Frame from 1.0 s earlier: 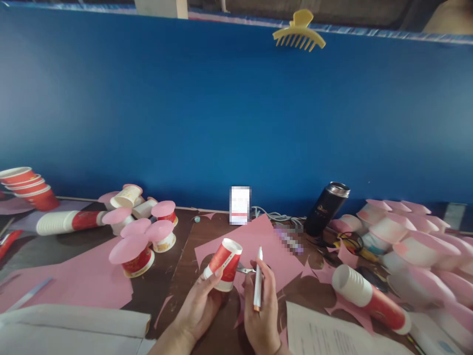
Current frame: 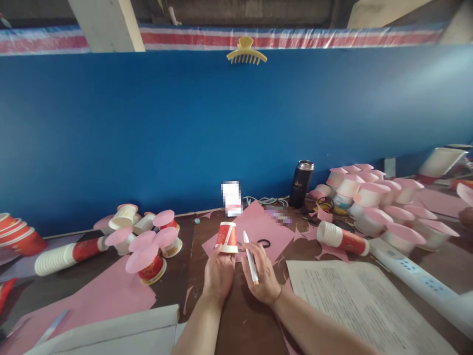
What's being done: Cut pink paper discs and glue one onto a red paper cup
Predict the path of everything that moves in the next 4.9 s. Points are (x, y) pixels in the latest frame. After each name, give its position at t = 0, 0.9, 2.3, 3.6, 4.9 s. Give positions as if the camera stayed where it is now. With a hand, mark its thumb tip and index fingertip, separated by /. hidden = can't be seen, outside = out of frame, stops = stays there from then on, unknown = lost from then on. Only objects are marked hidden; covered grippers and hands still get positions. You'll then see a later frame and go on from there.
red paper cup: (227, 237) (222, 236) (221, 244) (219, 248) (220, 251)
white marker pen: (251, 259) (259, 244) (250, 261) (252, 260) (253, 257)
left hand: (224, 243)/(230, 235) (235, 246)/(234, 240) (235, 248)/(238, 246) stops
right hand: (246, 259)/(243, 245) (250, 247)/(252, 234) (244, 256)/(237, 246) stops

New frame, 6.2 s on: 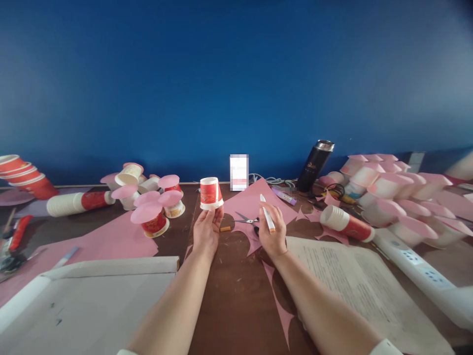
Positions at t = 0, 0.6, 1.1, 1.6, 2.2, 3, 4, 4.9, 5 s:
red paper cup: (211, 192) (227, 203) (242, 200) stops
white marker pen: (268, 215) (266, 216) (266, 217) (261, 215) (261, 215) (258, 215) (259, 216) (237, 202) (234, 202)
orange marker cap: (225, 229) hidden hidden (230, 223) (234, 222) (237, 223) (240, 223) (224, 218) (222, 219)
left hand: (216, 207)/(215, 206) (220, 214)/(222, 215) (224, 224)/(224, 224) (231, 224)/(230, 223) (235, 223)/(241, 220) (238, 225)/(242, 221) (241, 226)/(243, 224) (230, 219)/(231, 217) (227, 218)/(229, 216)
right hand: (263, 213)/(258, 204) (260, 213)/(256, 205) (259, 214)/(255, 206) (254, 214)/(249, 214) (254, 214)/(252, 222) (250, 215)/(250, 225) (248, 215)/(252, 227) (263, 206)/(259, 214) (266, 205)/(261, 211)

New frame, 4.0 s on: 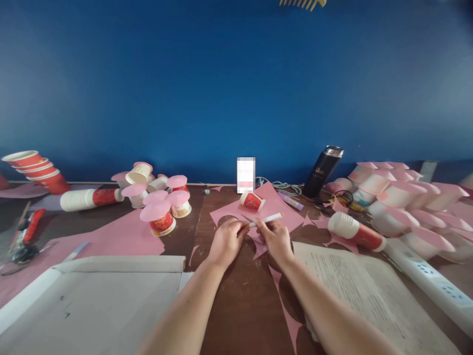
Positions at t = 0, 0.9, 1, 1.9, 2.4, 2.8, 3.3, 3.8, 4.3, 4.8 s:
white marker pen: (267, 219) (243, 204) (240, 204) (232, 204) (217, 204) (217, 208) (214, 213) stops
orange marker cap: (248, 226) (231, 220) (229, 221) hidden hidden hidden hidden (208, 223) stops
black-handled scissors: (257, 225) (257, 225) (257, 225) (257, 225) (257, 225) (257, 225) (257, 227) (263, 219) (308, 207) (301, 208)
left hand: (248, 228)/(250, 227) (237, 221)/(238, 219) (234, 220)/(235, 218) (225, 216)/(224, 215) (211, 215)/(210, 218) (211, 217)/(209, 220) (211, 217)/(208, 211) (243, 226)/(243, 224) (249, 233)/(248, 230) (246, 234)/(246, 239)
right hand: (256, 218)/(259, 231) (271, 209)/(265, 217) (273, 209)/(268, 214) (268, 214)/(266, 212) (267, 222)/(265, 217) (263, 226)/(264, 222) (266, 233)/(259, 225) (266, 227)/(263, 219) (302, 201)/(302, 206) (295, 204)/(290, 207)

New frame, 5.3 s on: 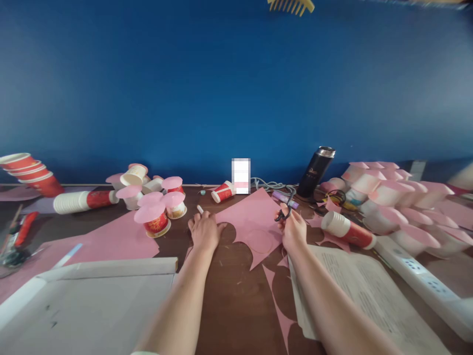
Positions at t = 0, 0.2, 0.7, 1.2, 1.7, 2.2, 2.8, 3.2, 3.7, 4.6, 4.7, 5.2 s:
black-handled scissors: (286, 210) (284, 212) (286, 212) (266, 219) (286, 209) (286, 212) (286, 210) (279, 210) (245, 226) stops
pink paper sheet with scalloped edge: (253, 219) (252, 217) (237, 192) (238, 203) (248, 199) (258, 211) (258, 212) (247, 206) (221, 189) stops
left hand: (222, 222)/(214, 219) (221, 223)/(214, 221) (212, 209)/(209, 210) (220, 210)/(215, 213) (219, 214)/(212, 206) (229, 219)/(226, 218) (232, 215)/(236, 223) (227, 216)/(227, 209) (210, 207)/(210, 197) (213, 207)/(214, 199) stops
right hand: (282, 204)/(279, 209) (279, 204)/(277, 209) (278, 205)/(284, 207) (263, 211)/(261, 215) (274, 207)/(276, 206) (277, 207)/(281, 208) (276, 207)/(278, 208) (268, 209)/(270, 204) (243, 232)/(237, 224) stops

